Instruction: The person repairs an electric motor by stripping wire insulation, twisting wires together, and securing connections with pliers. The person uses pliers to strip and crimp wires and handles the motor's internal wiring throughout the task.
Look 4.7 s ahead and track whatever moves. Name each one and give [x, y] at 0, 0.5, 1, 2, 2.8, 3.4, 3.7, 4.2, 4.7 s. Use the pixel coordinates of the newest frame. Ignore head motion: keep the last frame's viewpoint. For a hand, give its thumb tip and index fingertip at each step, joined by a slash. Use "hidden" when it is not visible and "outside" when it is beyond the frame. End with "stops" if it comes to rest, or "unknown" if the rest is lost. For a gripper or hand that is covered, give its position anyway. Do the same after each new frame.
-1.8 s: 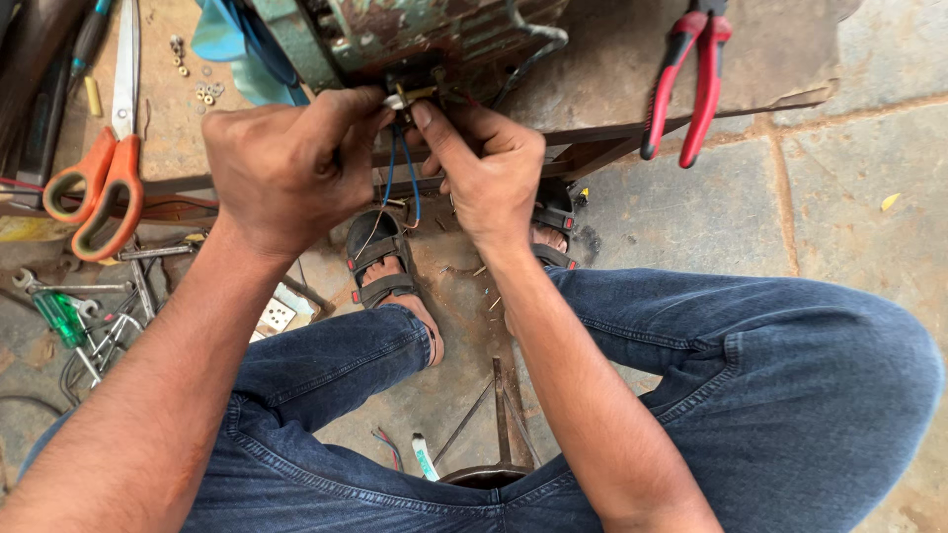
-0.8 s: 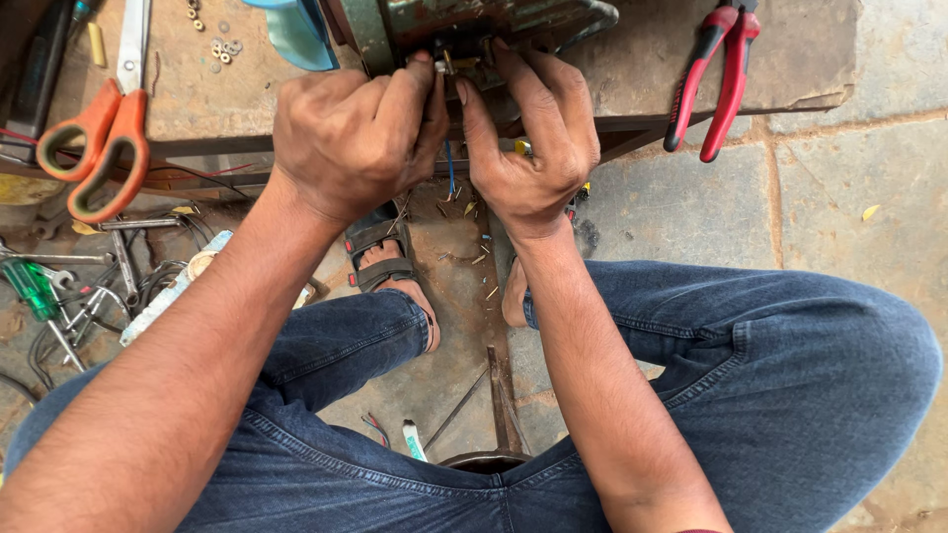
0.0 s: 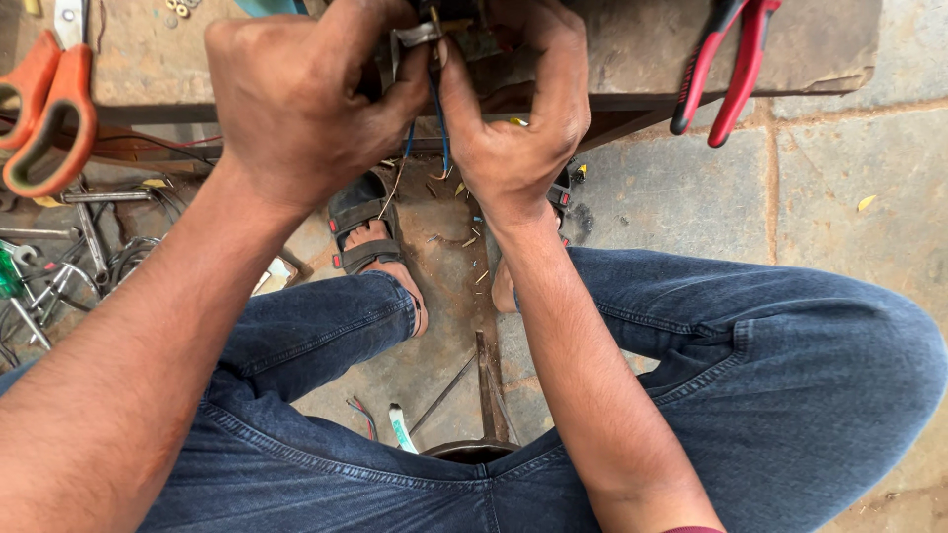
white-sleeved motor wires with blue leads: [415, 37] [418, 35] [405, 16] stops
left hand: [406, 44]/[396, 23] [420, 50]/[412, 17] outside [157, 5]/outside [363, 89]/[349, 57] [392, 84]/[378, 53] [396, 43]/outside [407, 19]/outside [364, 11]/outside
right hand: [451, 48]/[507, 12] [455, 44]/[511, 21] [464, 48]/[500, 17] [596, 107]/[648, 26] [433, 123]/[440, 96] [416, 103]/[423, 80] [543, 52]/[547, 46] [597, 55]/[600, 54] [534, 82]/[537, 79]

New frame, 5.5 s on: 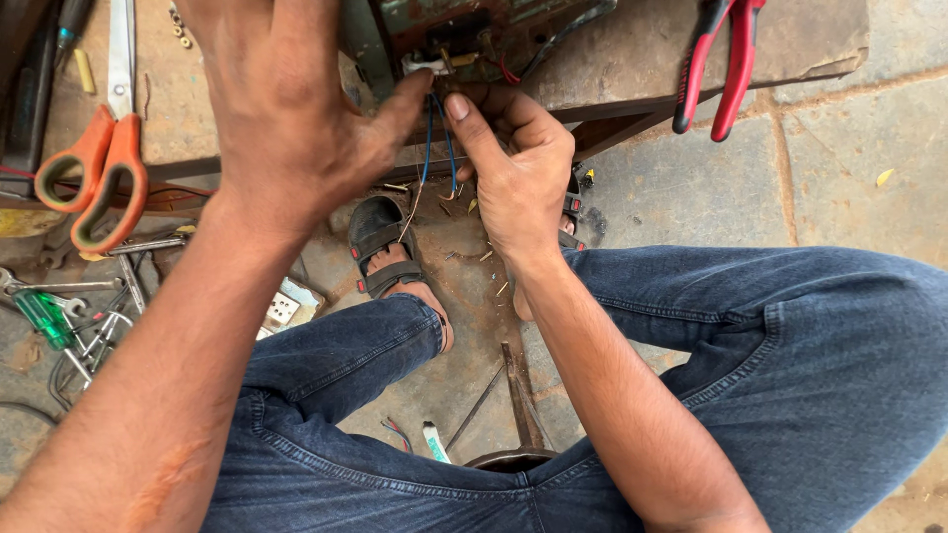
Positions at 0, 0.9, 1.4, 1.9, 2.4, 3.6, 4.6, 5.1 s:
left hand: [386, 98]/outside [399, 116]/outside [401, 104]/outside [394, 108]/[365, 4] [386, 100]/outside outside outside outside
right hand: [457, 102]/[454, 98] [453, 102]/[449, 101] [458, 95]/[457, 98] [465, 98]/[465, 106] [456, 87]/[454, 90] [677, 88]/[705, 82] [562, 249]/[585, 238] [538, 224]/[560, 209]

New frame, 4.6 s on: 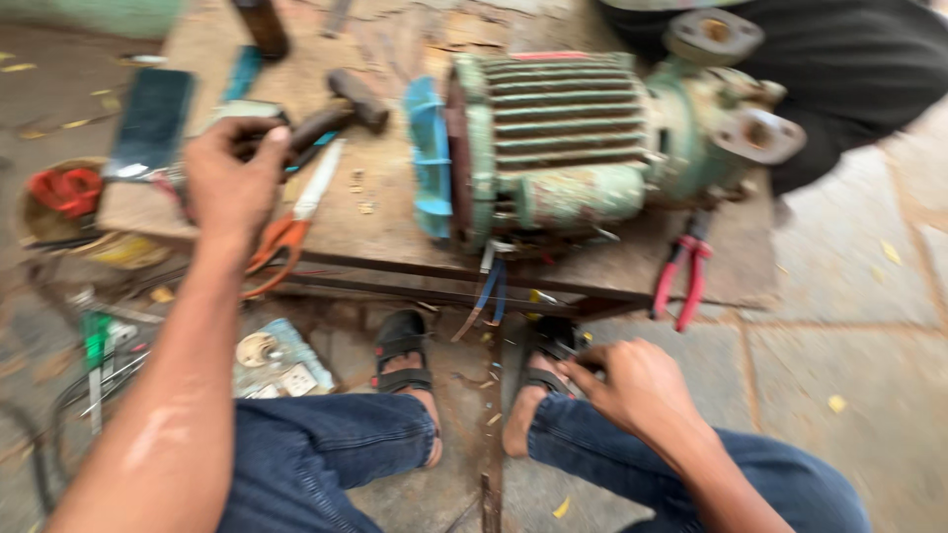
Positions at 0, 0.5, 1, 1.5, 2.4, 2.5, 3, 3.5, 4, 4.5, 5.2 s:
red motor wire: [549, 247] [549, 247] [549, 247] [533, 282] [535, 267] [532, 265] [528, 268] [527, 287] [522, 285] [518, 261] [535, 267]
left hand: [282, 129]/[276, 124] [311, 150]/[305, 142] [440, 260]/[432, 250] [451, 264]/[438, 253] [474, 283]/[459, 277] [471, 272]/[460, 264] [507, 286]/[505, 279] [513, 308]/[506, 287] [500, 294]/[495, 284] [489, 264]/[485, 255] [509, 267]/[504, 257]
right hand: [567, 367]/[584, 365] [552, 346]/[568, 340] [541, 263]/[559, 242] [547, 285]/[554, 279] [550, 271]/[557, 262] [545, 271]/[552, 262] [540, 273]/[543, 260] [545, 307]/[521, 286] [532, 298]/[535, 268] [535, 266]/[535, 252] [552, 255]/[561, 240]

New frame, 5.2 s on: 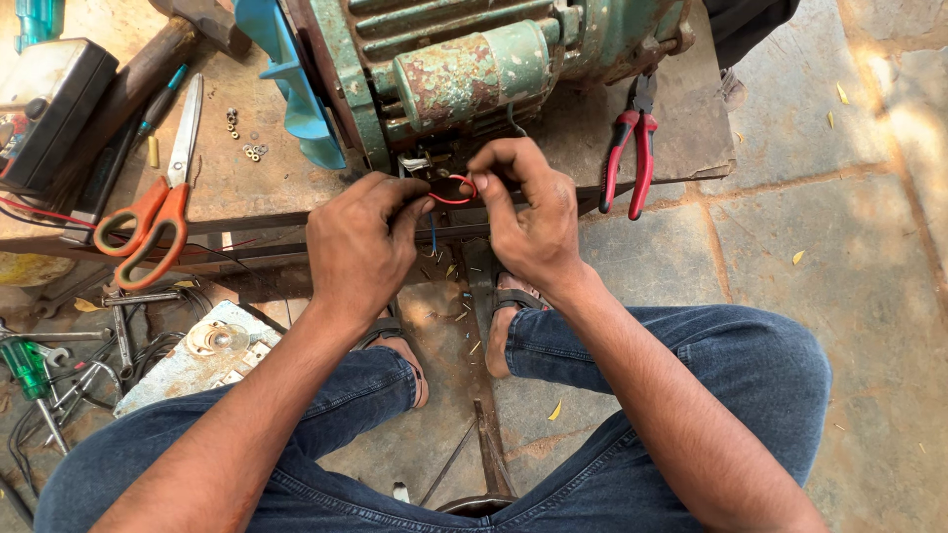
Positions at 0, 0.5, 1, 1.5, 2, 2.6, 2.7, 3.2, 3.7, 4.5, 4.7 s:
red motor wire: [458, 192] [460, 189] [445, 185] [446, 183] [451, 176] [447, 187] [443, 188] [434, 192] stops
left hand: [430, 199]/[421, 188] [428, 197]/[412, 191] [424, 179]/[366, 136] [417, 183]/[333, 83] [417, 172]/[347, 82] [423, 173]/[341, 81] [400, 190]/[320, 85] [248, 152]/[236, 139] [263, 142]/[253, 135] [397, 233]/[397, 233] [397, 230]/[393, 229]
right hand: [475, 174]/[481, 155] [451, 199]/[464, 190] [451, 190]/[453, 178] [453, 186]/[463, 179] [458, 181]/[472, 175] [465, 189]/[472, 174] [467, 188]/[472, 175] [511, 209]/[552, 151] [511, 264]/[556, 221] [410, 251]/[413, 230] [407, 244]/[412, 227]

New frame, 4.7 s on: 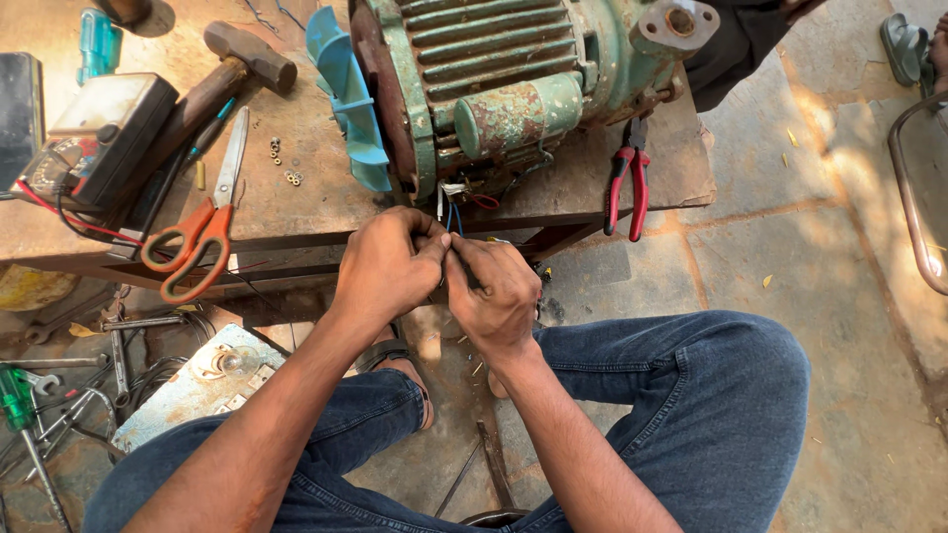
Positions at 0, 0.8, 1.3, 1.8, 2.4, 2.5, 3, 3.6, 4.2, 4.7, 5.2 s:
small brass nut: hidden hidden hidden hidden [431, 254] [433, 254] [480, 225] [474, 208] [468, 206] stops
left hand: [442, 238]/[434, 239] [262, 169]/[250, 165] [291, 189]/[282, 176] [298, 173]/[292, 168] [429, 250]/[420, 254] [428, 248]/[419, 256] [429, 245]/[405, 255] [424, 262]/[374, 269] [417, 262]/[377, 264] [418, 261]/[377, 259] [417, 266]/[378, 268]
right hand: [452, 250]/[457, 235] [457, 210]/[469, 206] [459, 207]/[471, 203] [454, 243]/[469, 232] [429, 263]/[439, 242] [432, 263]/[442, 243] [479, 232]/[487, 223] [473, 213]/[481, 208] [466, 214]/[474, 209] stops

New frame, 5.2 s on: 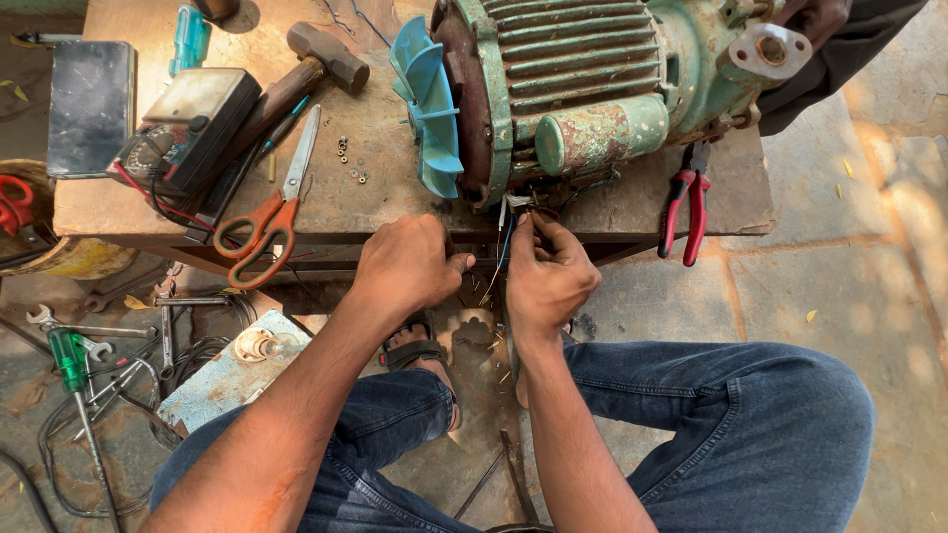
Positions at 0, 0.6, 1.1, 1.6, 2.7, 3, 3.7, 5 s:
red-handled pliers: [687, 195] [687, 195] [687, 195] [687, 195] [687, 195] [683, 191] [557, 302] [554, 318]
left hand: [471, 269]/[430, 267] [469, 269]/[427, 260] [468, 268]/[433, 260] [468, 273]/[431, 268] [467, 254]/[436, 255] [502, 260]/[494, 255] [575, 287]/[576, 272] [588, 291]/[570, 312]
right hand: [528, 216]/[537, 215] [538, 219]/[517, 222] [534, 214]/[524, 224] [535, 217]/[522, 221] [659, 225]/[675, 230] [672, 246]/[700, 233] [552, 399]/[581, 317] [564, 389]/[563, 339]

